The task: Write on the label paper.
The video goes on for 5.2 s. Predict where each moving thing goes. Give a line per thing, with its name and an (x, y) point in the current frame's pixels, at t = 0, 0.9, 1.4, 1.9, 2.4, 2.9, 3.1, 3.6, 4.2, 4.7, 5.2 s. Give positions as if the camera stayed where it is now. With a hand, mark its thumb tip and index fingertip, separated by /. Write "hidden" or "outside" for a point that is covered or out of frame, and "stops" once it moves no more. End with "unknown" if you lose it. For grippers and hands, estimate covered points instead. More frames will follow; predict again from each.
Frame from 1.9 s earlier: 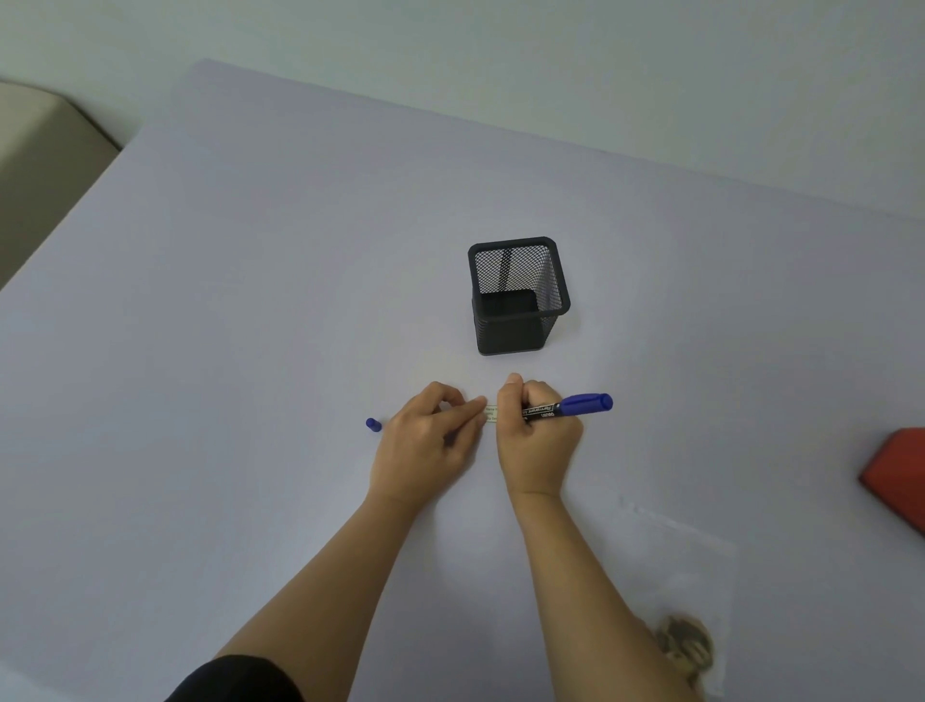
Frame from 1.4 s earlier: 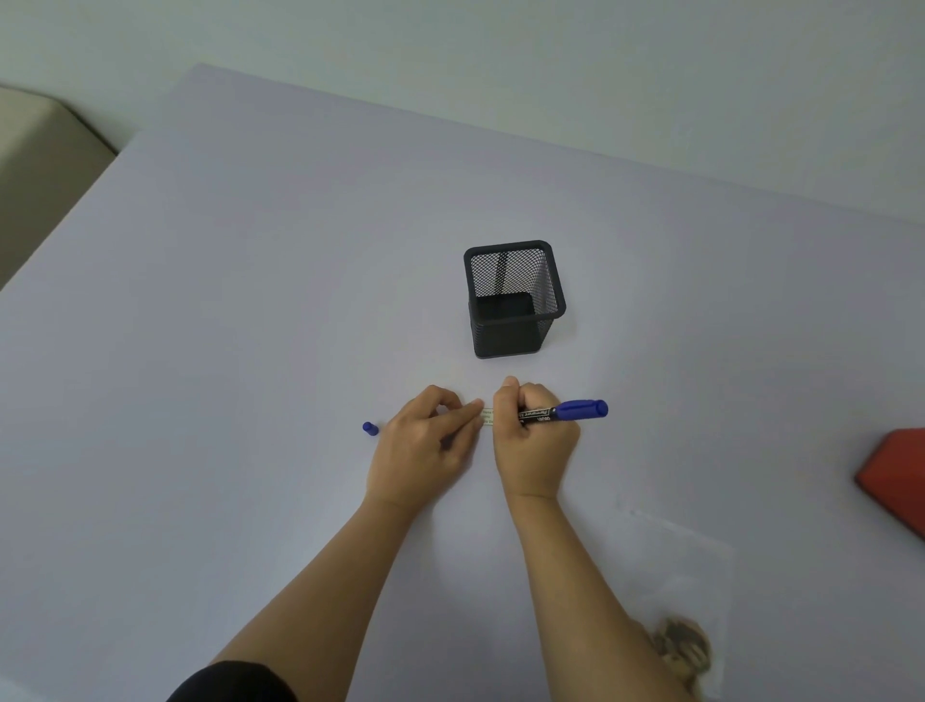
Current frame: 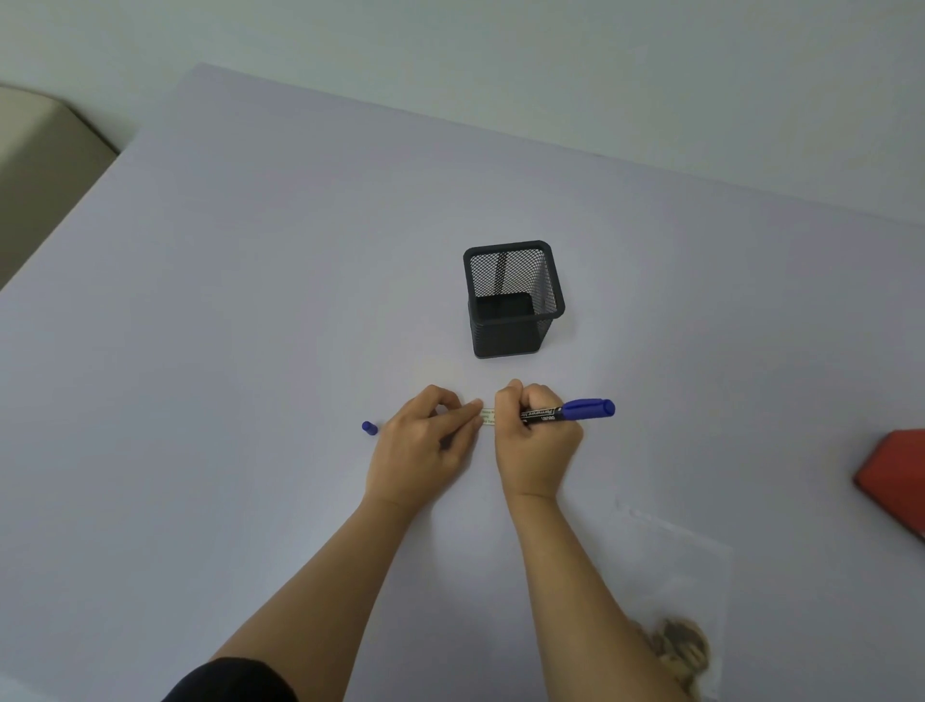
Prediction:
blue marker pen: (552, 414) (550, 410) (553, 412) (555, 412) (556, 414) (556, 414) (555, 416) (557, 414) (557, 411) (636, 396) (692, 399)
small blue pen cap: (370, 428) (370, 428) (370, 428) (370, 428) (370, 428) (370, 428) (370, 428) (370, 428) (370, 428) (370, 428) (396, 410)
left hand: (474, 414)/(478, 403) (474, 415)/(477, 402) (474, 415)/(478, 403) (474, 414)/(478, 402) (475, 413)/(478, 404) (475, 415)/(478, 403) (476, 414)/(477, 404) (475, 415)/(478, 403) (475, 414)/(479, 402) (473, 416)/(478, 405) (394, 403)/(390, 363)
right hand: (517, 383)/(517, 425) (518, 384)/(515, 425) (519, 384)/(516, 426) (520, 383)/(516, 425) (521, 382)/(516, 424) (522, 384)/(517, 424) (523, 383)/(518, 423) (525, 383)/(520, 423) (528, 382)/(520, 421) (592, 349)/(568, 393) (645, 364)/(631, 378)

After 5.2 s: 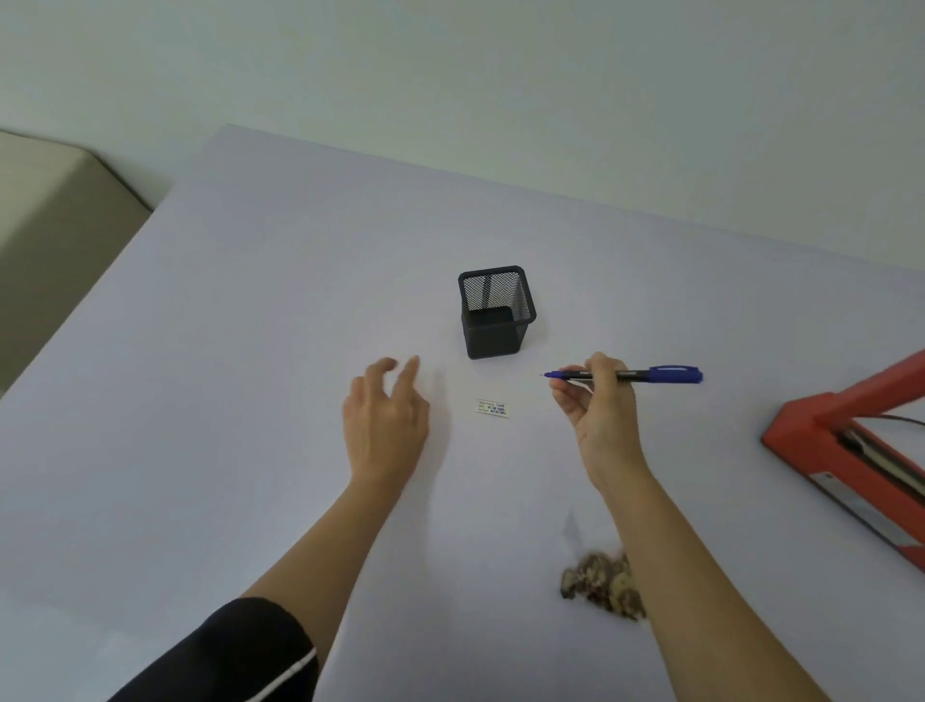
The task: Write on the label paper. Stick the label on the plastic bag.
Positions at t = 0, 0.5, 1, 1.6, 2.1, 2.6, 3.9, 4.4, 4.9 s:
blue marker pen: (624, 375) (608, 360) (651, 336) (609, 320) (563, 254) (509, 312) (499, 306) stops
small blue pen cap: (410, 396) (446, 367) (531, 339) (525, 326) (498, 282) hidden hidden hidden hidden
small white label sticker: (491, 408) (491, 408) (491, 408) (491, 408) (491, 408) (491, 408) (502, 411) (512, 407) (518, 411)
left hand: (407, 393)/(402, 363) (435, 373)/(447, 356) (516, 332)/(534, 334) (508, 312)/(521, 330) (479, 279)/(492, 286) (469, 326)/(468, 295) (484, 402)/(486, 406) (496, 414)/(497, 391) (494, 402)/(498, 394)
right hand: (592, 353)/(582, 362) (586, 350)/(615, 352) (629, 329)/(665, 328) (574, 310)/(578, 310) (618, 204)/(613, 209) (514, 281)/(513, 268) (515, 405)/(512, 402) (527, 407)/(527, 399) (535, 409)/(528, 399)

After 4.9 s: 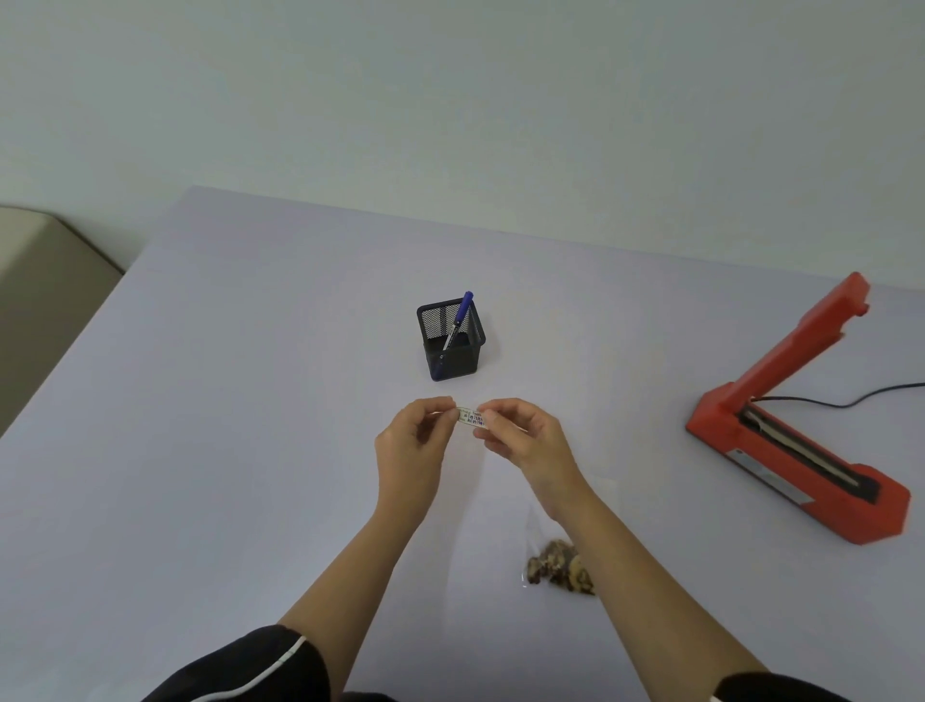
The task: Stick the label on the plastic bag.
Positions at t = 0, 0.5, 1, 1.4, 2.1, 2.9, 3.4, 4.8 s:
small white label sticker: (471, 417) (473, 415) (442, 412) (408, 424) (591, 504) (579, 507) stops
left hand: (451, 412)/(454, 405) (463, 418)/(465, 415) (421, 417)/(426, 417) (386, 432)/(393, 429) (568, 497)/(569, 497) (561, 499)/(562, 500) (562, 499)/(555, 493) (546, 516)/(555, 497)
right hand: (485, 414)/(478, 406) (471, 419)/(470, 398) (481, 411)/(485, 411) (470, 432)/(477, 418) (617, 512)/(625, 499) (604, 506)/(603, 496) (596, 509)/(599, 492) (586, 498)/(601, 493)

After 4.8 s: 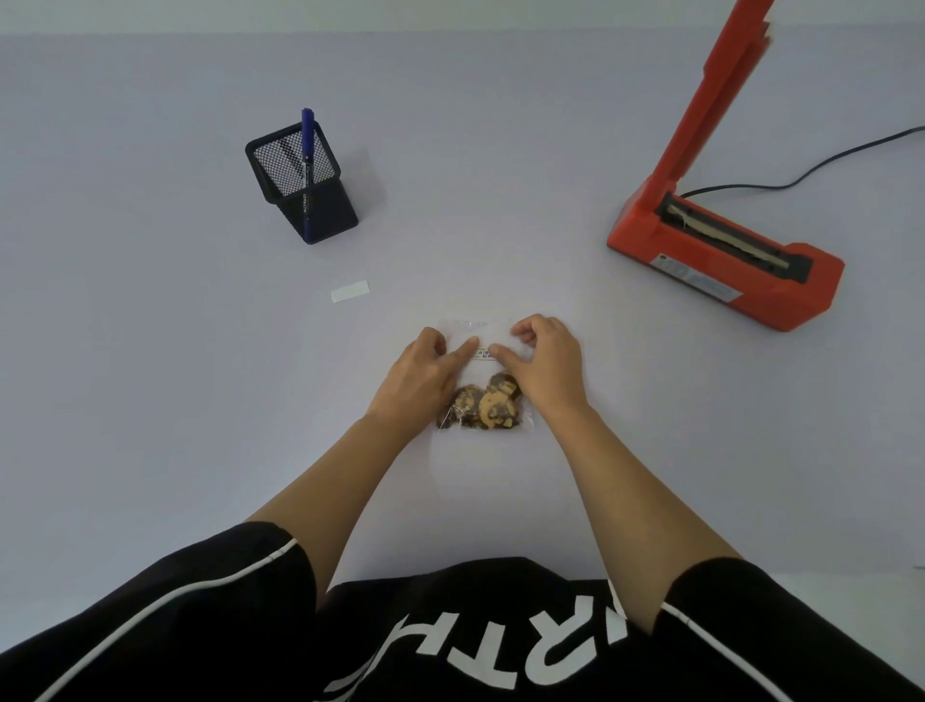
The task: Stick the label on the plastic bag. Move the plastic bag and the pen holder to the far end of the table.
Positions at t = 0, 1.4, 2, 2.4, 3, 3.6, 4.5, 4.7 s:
blue marker pen: (308, 174) (308, 174) (308, 174) (308, 174) (308, 174) (337, 91) (385, 0) (385, 0)
small white label sticker: (484, 353) (488, 327) (482, 81) (472, 59) stops
clear plastic bag of dried mushrooms: (484, 392) (488, 365) (481, 123) (474, 91) stops
black mesh pen holder: (302, 184) (302, 184) (302, 184) (302, 184) (302, 184) (342, 105) (383, 13) (383, 13)
left hand: (451, 369)/(463, 348) (446, 362)/(428, 345) (438, 108)/(420, 101) (442, 79)/(422, 73) (408, 29)/outside (370, 106)/(304, 51) (400, 2)/outside (352, 181)/(346, 159)
right hand: (494, 342)/(512, 335) (513, 359)/(536, 350) (495, 123)/(528, 100) (487, 94)/(512, 72) (480, 135)/(498, 112) (433, 188)/(453, 160) (438, 193)/(456, 161) (421, 247)/(439, 222)

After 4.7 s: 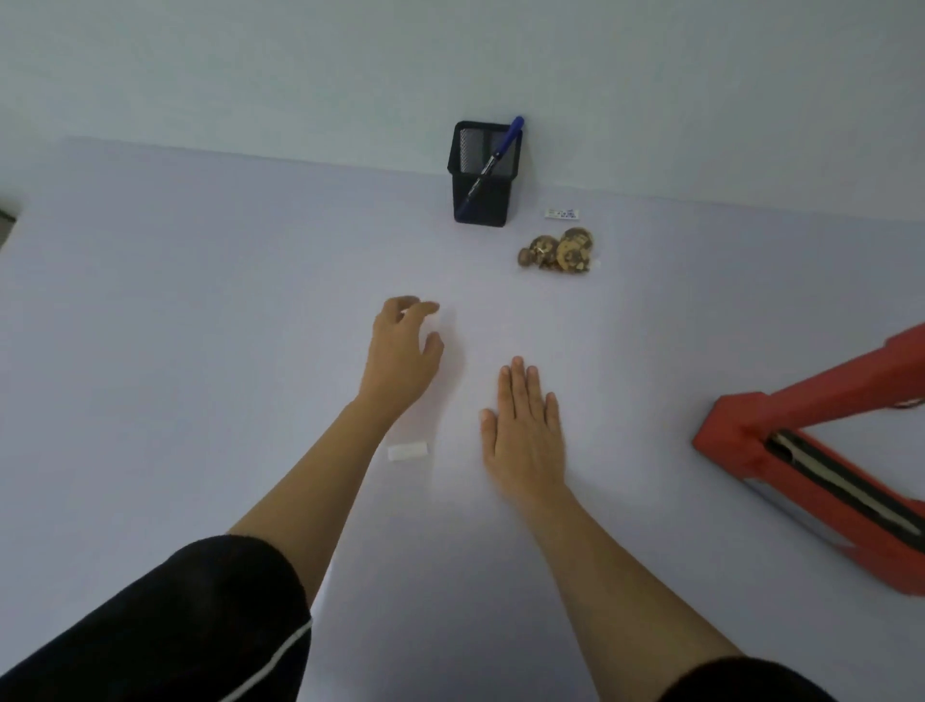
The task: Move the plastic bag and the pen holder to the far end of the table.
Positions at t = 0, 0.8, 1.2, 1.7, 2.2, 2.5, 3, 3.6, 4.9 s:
white label backing strip: (408, 450) (409, 452) (396, 457) outside outside outside (239, 693) outside hidden
left hand: (427, 343)/(424, 316) (398, 458)/(390, 453) (382, 477)/(382, 478) outside outside outside (230, 698)/(236, 697) outside (730, 526)/(717, 504)
right hand: (486, 417)/(507, 381) (455, 481)/(478, 437) (452, 479)/(475, 438) outside/(196, 636) outside outside/(201, 670) (274, 636)/(274, 616) outside/(145, 685) outside

